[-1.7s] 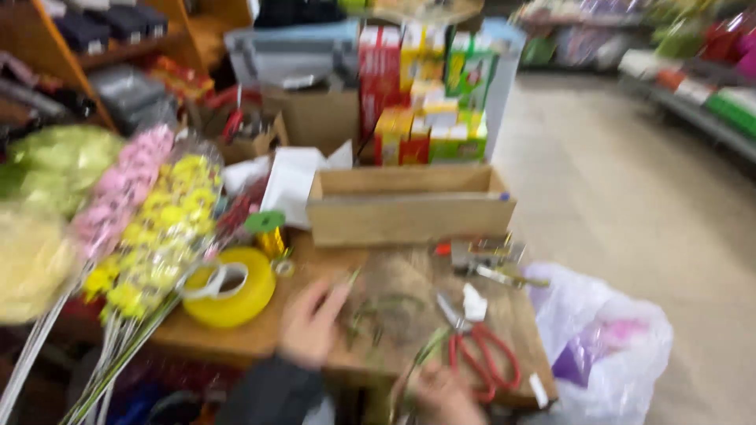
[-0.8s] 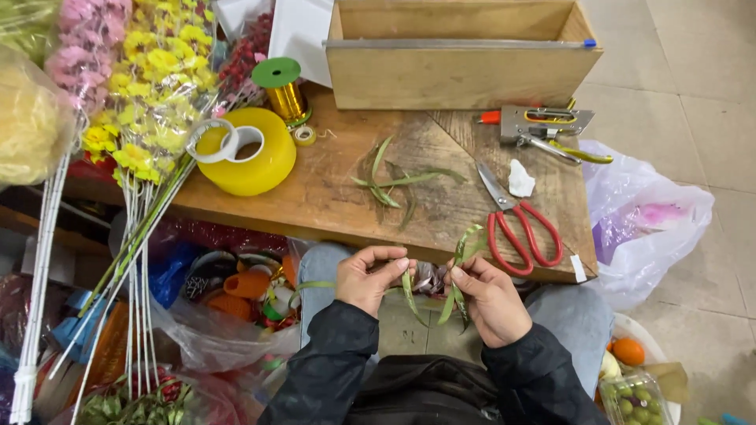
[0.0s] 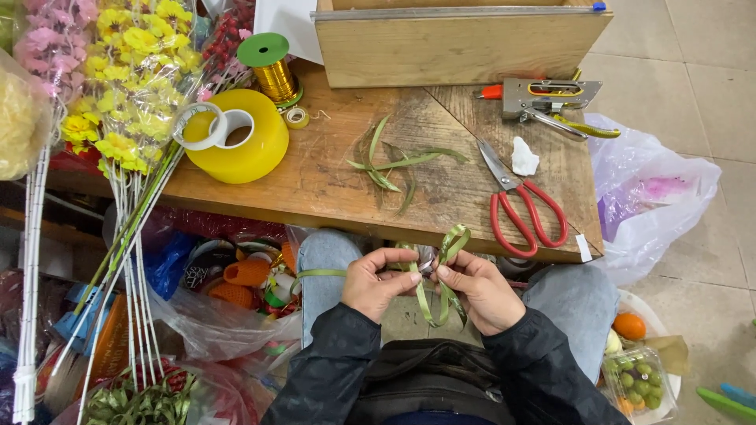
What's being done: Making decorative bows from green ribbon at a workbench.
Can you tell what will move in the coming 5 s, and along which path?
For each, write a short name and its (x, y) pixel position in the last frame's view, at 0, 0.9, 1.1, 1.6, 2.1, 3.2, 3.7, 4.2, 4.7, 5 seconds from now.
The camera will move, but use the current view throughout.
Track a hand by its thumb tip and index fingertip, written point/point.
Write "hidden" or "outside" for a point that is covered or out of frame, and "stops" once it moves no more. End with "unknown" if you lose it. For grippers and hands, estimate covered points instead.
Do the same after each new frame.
green ribbon bow: (442, 269) (438, 274) (438, 272) (497, 283) (541, 256) (451, 267) (453, 265) (514, 238) (507, 250) (492, 273)
left hand: (421, 278)/(414, 255) (432, 287)/(431, 257) (430, 286)/(428, 254) (433, 275)/(440, 247) (452, 279)/(446, 269) (439, 280)/(435, 241) (437, 278)/(440, 241) (418, 284)/(430, 267) (365, 293)/(369, 280) (340, 242)/(347, 241)
right hand: (435, 265)/(434, 265) (425, 270)/(423, 270) (428, 268)/(428, 265) (519, 257)/(494, 260) (531, 260)/(526, 253) (440, 269)/(433, 266) (435, 265)/(435, 255) (496, 236)/(494, 230) (494, 245)/(492, 242) (476, 274)/(482, 267)

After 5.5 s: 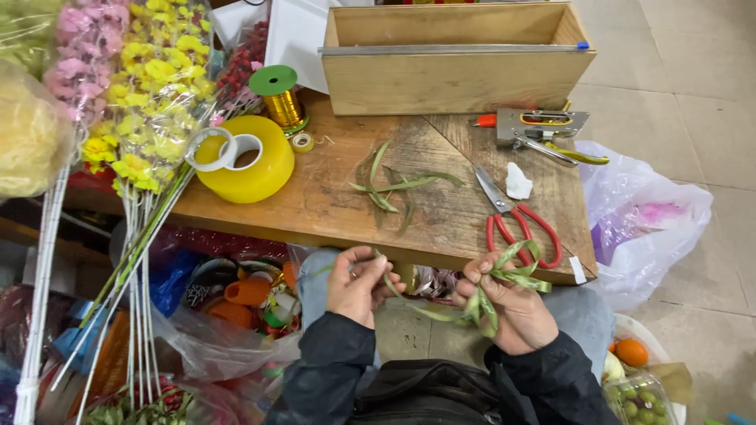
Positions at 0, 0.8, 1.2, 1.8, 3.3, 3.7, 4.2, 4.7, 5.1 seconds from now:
green ribbon bow: (496, 283) (444, 298) (443, 299) (442, 299) (439, 278) (439, 279) (434, 284) (465, 265) (470, 287)
left hand: (380, 263)/(371, 249) (422, 309)/(425, 278) (424, 311)/(427, 277) (421, 312)/(434, 282) (407, 287)/(412, 252) (415, 288)/(416, 256) (415, 291)/(419, 261) (366, 301)/(387, 297) (337, 253)/(348, 242)
right hand: (481, 277)/(488, 272) (434, 298)/(429, 303) (429, 299)/(426, 306) (437, 302)/(435, 291) (427, 278)/(421, 268) (429, 277)/(420, 266) (425, 278)/(419, 265) (455, 261)/(450, 254) (460, 281)/(461, 276)

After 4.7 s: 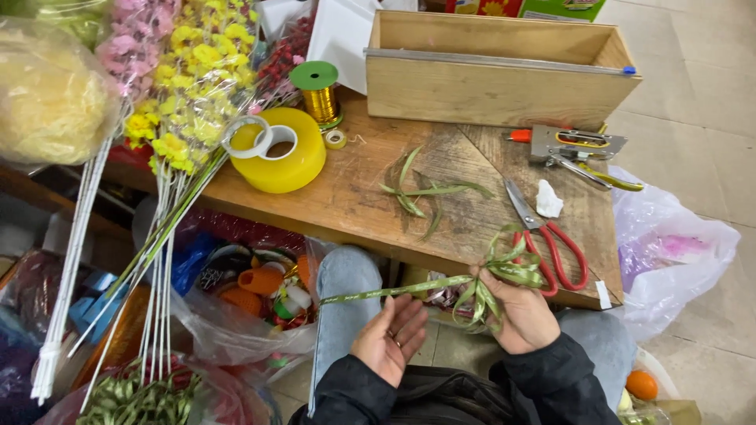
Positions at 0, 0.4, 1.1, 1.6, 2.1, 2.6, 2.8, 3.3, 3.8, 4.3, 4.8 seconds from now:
green ribbon bow: (494, 277) (505, 300) (483, 307) (466, 304) (466, 304) (523, 312) (578, 315) (542, 297) (478, 296) (477, 296) (512, 279)
left hand: (389, 302)/(409, 300) (372, 251)/(382, 241) (438, 302)/(442, 279) (441, 313)/(443, 284) (446, 311)/(448, 283) (435, 292)/(438, 271) (448, 310)/(458, 300) (465, 293)/(477, 270) (452, 309)/(457, 269) (456, 308)/(461, 268) (421, 300)/(425, 290)
right hand: (484, 272)/(479, 264) (494, 293)/(495, 288) (469, 303)/(463, 299) (453, 304)/(446, 300) (453, 300)/(449, 292) (536, 304)/(531, 291) (594, 304)/(587, 291) (516, 295)/(518, 282) (462, 293)/(456, 287) (460, 292)/(453, 284) (499, 274)/(497, 264)

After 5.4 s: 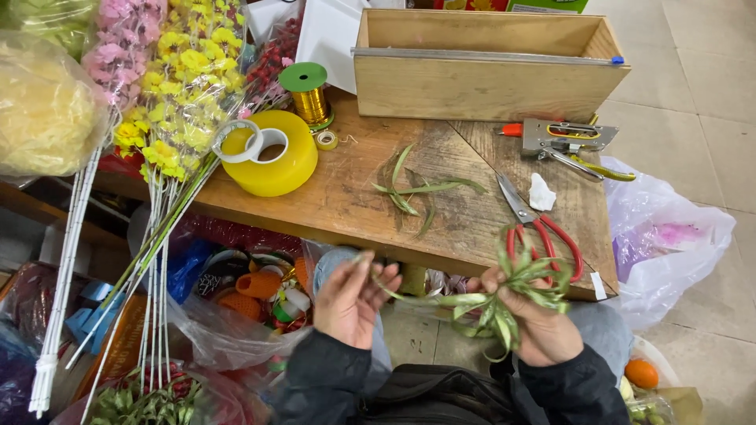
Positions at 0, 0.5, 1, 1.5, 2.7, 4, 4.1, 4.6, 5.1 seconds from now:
green ribbon bow: (508, 293) (493, 294) (458, 298) (459, 299) (546, 283) (465, 289) (465, 289) (497, 273) (508, 296)
left hand: (364, 269)/(374, 261) (425, 283)/(411, 273) (433, 309)/(434, 276) (437, 312)/(436, 279) (451, 267)/(461, 255) (443, 305)/(448, 263) (443, 306)/(449, 263) (410, 312)/(419, 303) (368, 259)/(377, 242)
right hand: (498, 290)/(498, 283) (475, 292)/(473, 285) (448, 297)/(440, 292) (447, 297)/(439, 287) (525, 282)/(528, 266) (452, 284)/(446, 271) (452, 284)/(446, 271) (490, 268)/(494, 257) (497, 293)/(500, 284)

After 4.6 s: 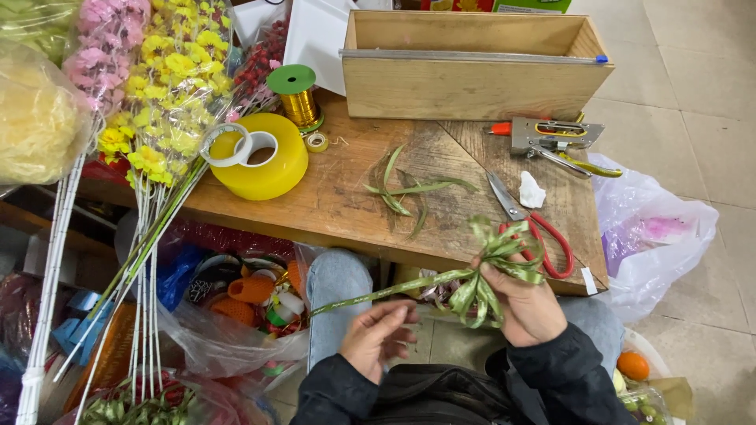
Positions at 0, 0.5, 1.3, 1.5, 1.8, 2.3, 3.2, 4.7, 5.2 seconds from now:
green ribbon bow: (489, 272) (500, 294) (453, 296) (451, 297) (450, 296) (442, 294) (418, 292) (324, 262) (352, 262)
short green ribbon strip: (385, 179) (385, 179) (385, 179) (385, 179) (385, 179) (385, 179) (385, 179) (374, 173) (359, 255)
left hand: (404, 313)/(412, 304) (360, 261)/(369, 244) (422, 305)/(424, 274) (426, 309)/(428, 278) (430, 310)/(431, 277) (429, 299)/(417, 284) (415, 304)/(406, 295) (322, 258)/(322, 258) (352, 256)/(352, 256)
right hand: (482, 267)/(486, 256) (490, 291)/(493, 283) (440, 297)/(431, 292) (437, 297)/(432, 291) (437, 296)/(433, 288) (441, 290)/(447, 270) (420, 295)/(431, 280) (387, 180)/(386, 172) (378, 261)/(375, 249)

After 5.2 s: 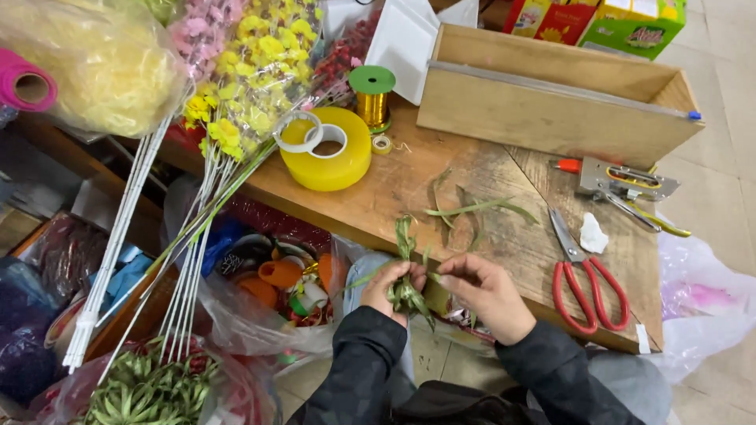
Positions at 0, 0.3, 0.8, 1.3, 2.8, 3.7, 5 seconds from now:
green ribbon bow: (406, 274) (412, 281) (414, 282) (414, 285) (447, 310) (432, 315) (391, 344)
short green ribbon strip: (430, 272) (436, 288) (445, 292) (442, 280) hidden hidden hidden
left hand: (408, 267)/(407, 267) (418, 272)/(419, 271) (419, 271)/(414, 271) (417, 282)/(416, 284) (438, 317)/(434, 301) (422, 310)/(417, 309) (392, 330)/(387, 327)
right hand: (443, 280)/(441, 267) (444, 292)/(442, 278) (456, 300)/(454, 285) (460, 287)/(462, 289) (429, 318)/(436, 305) (442, 326)/(442, 304) (409, 342)/(412, 338)

